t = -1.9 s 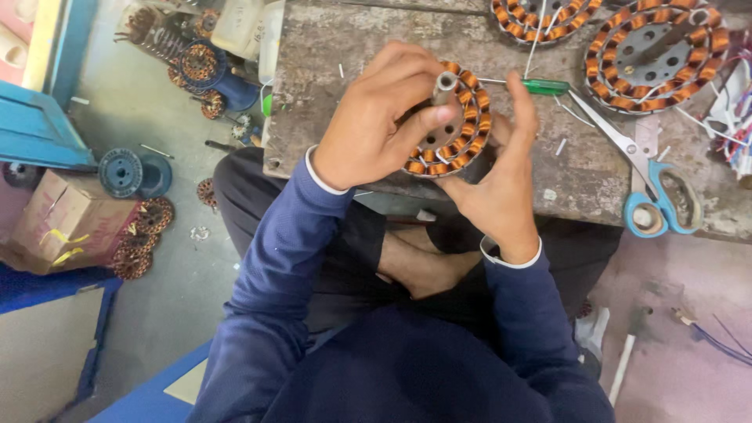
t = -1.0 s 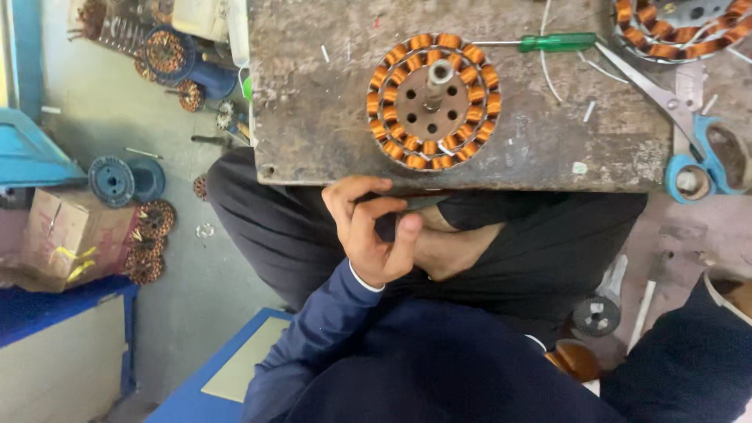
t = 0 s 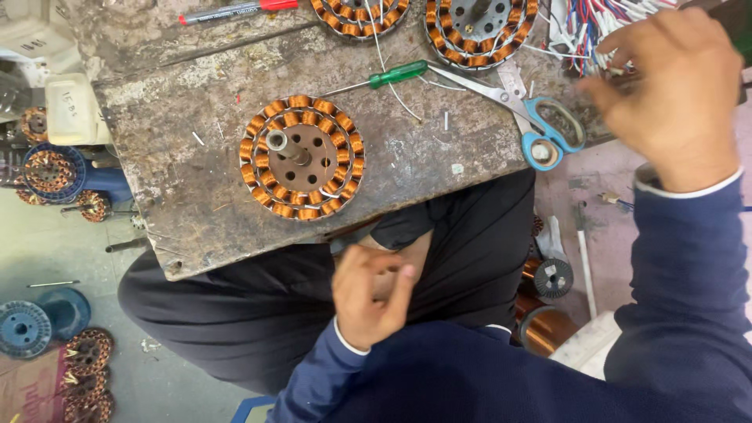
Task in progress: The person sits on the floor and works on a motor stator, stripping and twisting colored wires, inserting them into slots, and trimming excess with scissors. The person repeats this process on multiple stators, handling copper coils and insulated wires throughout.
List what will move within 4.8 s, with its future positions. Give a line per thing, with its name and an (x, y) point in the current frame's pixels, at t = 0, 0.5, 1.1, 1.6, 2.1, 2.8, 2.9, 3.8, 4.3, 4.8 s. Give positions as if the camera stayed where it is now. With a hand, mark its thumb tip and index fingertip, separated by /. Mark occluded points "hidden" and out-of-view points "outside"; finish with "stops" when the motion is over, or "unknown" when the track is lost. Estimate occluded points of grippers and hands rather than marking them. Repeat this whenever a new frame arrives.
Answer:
red, white and black lead wire set: hidden hidden hidden outside (431, 236) (321, 251) (319, 255) (371, 255) (379, 278) (339, 289)
left hand: (407, 262)/(396, 260) (493, 243)/(492, 222) (425, 249)/(420, 226) (457, 271)/(460, 243) (430, 247)/(401, 161) (297, 246)/(319, 249) (301, 258)/(322, 250) (377, 264)/(385, 266) (396, 289)/(403, 290) (378, 287)/(380, 283)
right hand: (605, 93)/(627, 74) (594, 78)/(607, 59) (646, 7)/(650, 5) outside (463, 234)/(447, 222) (413, 269)/(423, 253) (412, 265)/(422, 252) (409, 313)/(425, 285) (395, 284)/(372, 281) (371, 284)/(358, 288)

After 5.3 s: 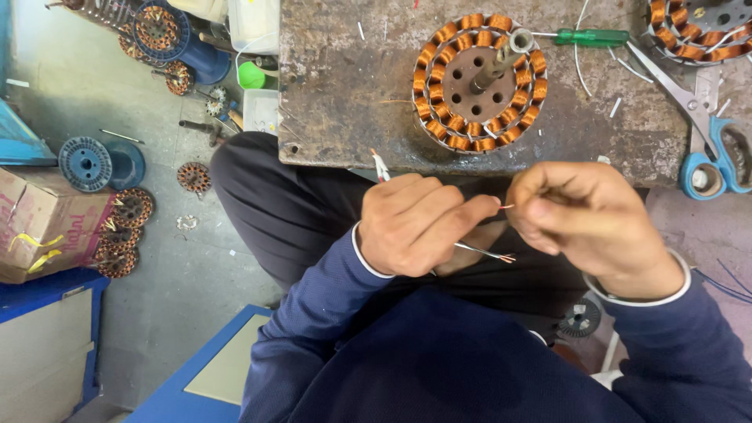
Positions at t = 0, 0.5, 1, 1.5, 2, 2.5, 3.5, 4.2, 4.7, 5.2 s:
red, white and black lead wire set: (461, 229) (443, 124) (457, 120) (461, 117) (463, 117) (462, 124) (437, 137) (441, 144) stops
left hand: (482, 211)/(486, 196) (458, 119)/(460, 109) (468, 120)/(472, 108) (468, 123)/(470, 110) (468, 123)/(472, 108) (474, 127)/(474, 110) (477, 128)/(471, 114) stops
right hand: (511, 204)/(525, 191) (530, 122)/(513, 110) (503, 106)/(508, 102) (503, 106)/(506, 92) (502, 102)/(510, 99) (498, 101)/(503, 86) (504, 112)/(504, 96) (534, 147)/(512, 127) (510, 143)/(508, 117) (502, 101)/(493, 80)

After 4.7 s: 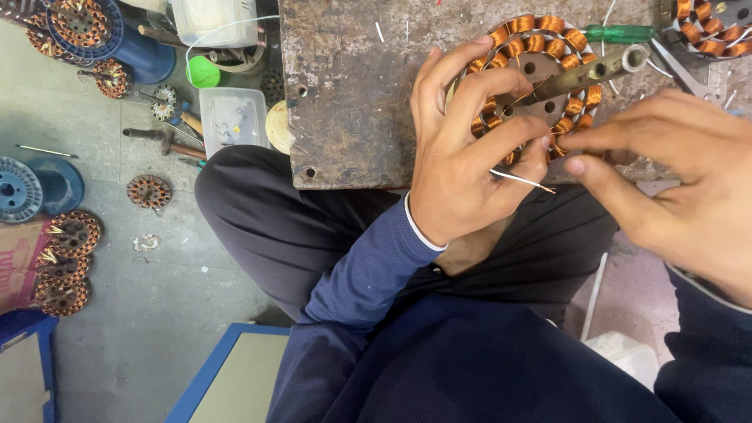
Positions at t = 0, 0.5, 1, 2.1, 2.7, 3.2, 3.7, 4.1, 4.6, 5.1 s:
copper-wound motor stator with shaft: (529, 94) (530, 96) (532, 92) (537, 96) (544, 98) (545, 93) (549, 99) (543, 97) stops
red, white and black lead wire set: (505, 170) (502, 172) (499, 180) (500, 186) (504, 188) (508, 187) (515, 174) (510, 181) stops
left hand: (539, 146)/(539, 132) (540, 149)/(537, 137) (543, 147)/(541, 131) (544, 153)/(546, 138) (543, 157)/(545, 142) (549, 152)/(549, 139) stops
right hand: (577, 165)/(576, 136) (573, 120)/(572, 101) (572, 152)/(578, 141) (574, 125)/(590, 117) (581, 135)/(589, 131) (581, 134)/(596, 116) (580, 126)/(596, 106) (576, 162)/(590, 142) (583, 155)/(587, 139) (580, 149)/(583, 135)

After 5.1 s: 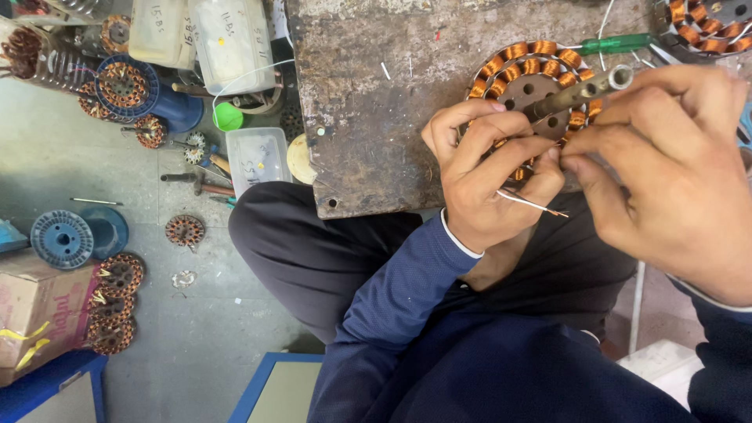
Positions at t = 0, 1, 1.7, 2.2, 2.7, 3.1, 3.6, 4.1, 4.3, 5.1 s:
copper-wound motor stator with shaft: (533, 109) (531, 110) (527, 110) (515, 109) (513, 110) (514, 112) (516, 114) (516, 113) (519, 111) (535, 111)
red, white and black lead wire set: (513, 192) (516, 193) (522, 176) (526, 175) (530, 176) (533, 181) (531, 183) (533, 183) stops
blue-handled scissors: (729, 108) (729, 108) (715, 102) (706, 106) (658, 247) (584, 258) (580, 256) (607, 240) (650, 181) hidden
left hand: (549, 157)/(546, 146) (551, 161)/(549, 147) (561, 151)/(557, 136) (570, 145)/(565, 137) (563, 145)/(557, 139) (567, 150)/(561, 143) (565, 151)/(561, 144) (567, 151)/(562, 141) (566, 157)/(558, 142) (560, 157)/(561, 141)
right hand: (575, 156)/(575, 143) (573, 165)/(578, 145) (708, 119)/(711, 111) (721, 150)/(742, 127) (743, 322)/(643, 301) (671, 302)/(596, 316) (665, 295)/(600, 310) (675, 294)/(611, 292) (623, 249)/(626, 229) (610, 157)/(579, 131)

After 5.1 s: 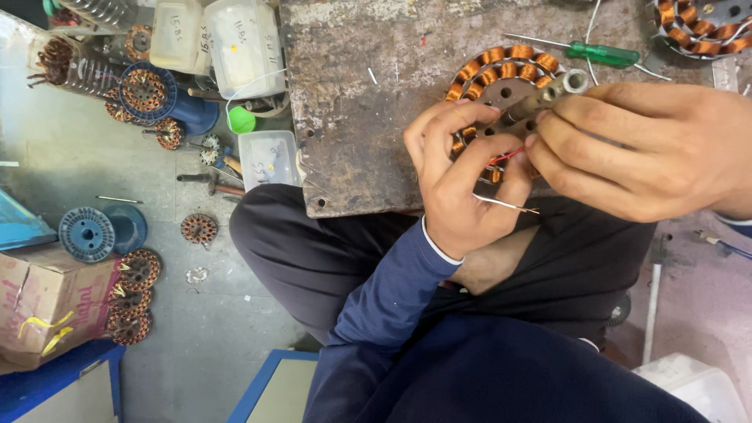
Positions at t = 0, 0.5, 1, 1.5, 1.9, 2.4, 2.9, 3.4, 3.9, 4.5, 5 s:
copper-wound motor stator with shaft: (513, 114) (516, 115) (516, 116) (516, 117) (505, 118) (505, 118) (505, 118) (505, 105) (539, 119) stops
red, white and black lead wire set: (493, 180) (495, 199) (494, 190) (482, 202) (458, 197) (607, 153) (556, 52) (487, 65) (501, 86) (497, 92) (495, 96)
left hand: (521, 160)/(517, 143) (518, 163)/(518, 146) (520, 163)/(519, 143) (532, 170)/(512, 132) (463, 197)/(436, 147) (551, 158)/(601, 147) (539, 31)/outside (467, 75)/(488, 24) (472, 89)/(479, 42) (482, 98)/(487, 77) (479, 96)/(482, 77)
right hand: (566, 160)/(530, 133) (549, 159)/(553, 149) (558, 147)/(546, 128) (580, 151)/(598, 134) (596, 179)/(616, 168) (582, 173)/(594, 170) (561, 179)/(600, 140) (470, 168)/(619, 58) (579, 168)/(633, 40) (516, 124)/(524, 106) (512, 117)/(523, 113)

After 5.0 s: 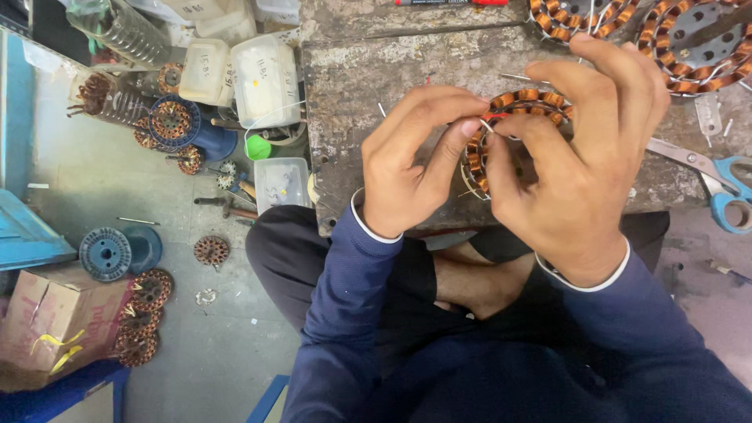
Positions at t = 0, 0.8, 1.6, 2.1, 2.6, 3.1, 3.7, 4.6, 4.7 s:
red, white and black lead wire set: (486, 121) (482, 126) (503, 127) (490, 120) (483, 128) (485, 114) (496, 107) stops
left hand: (472, 121)/(474, 104) (471, 121)/(466, 112) (490, 142)/(494, 115) (535, 214)/(570, 161) (528, 215)/(552, 177) (507, 162)/(520, 142) (506, 155)/(512, 145) (481, 135)/(475, 121) (488, 140)/(483, 128)
right hand: (503, 140)/(511, 136) (490, 155)/(506, 131) (576, 178)/(598, 169) (553, 188)/(571, 186) (567, 197)/(568, 201) (556, 199)/(579, 181) (567, 257)/(564, 249) (575, 231)/(537, 195) (575, 219)/(539, 188)

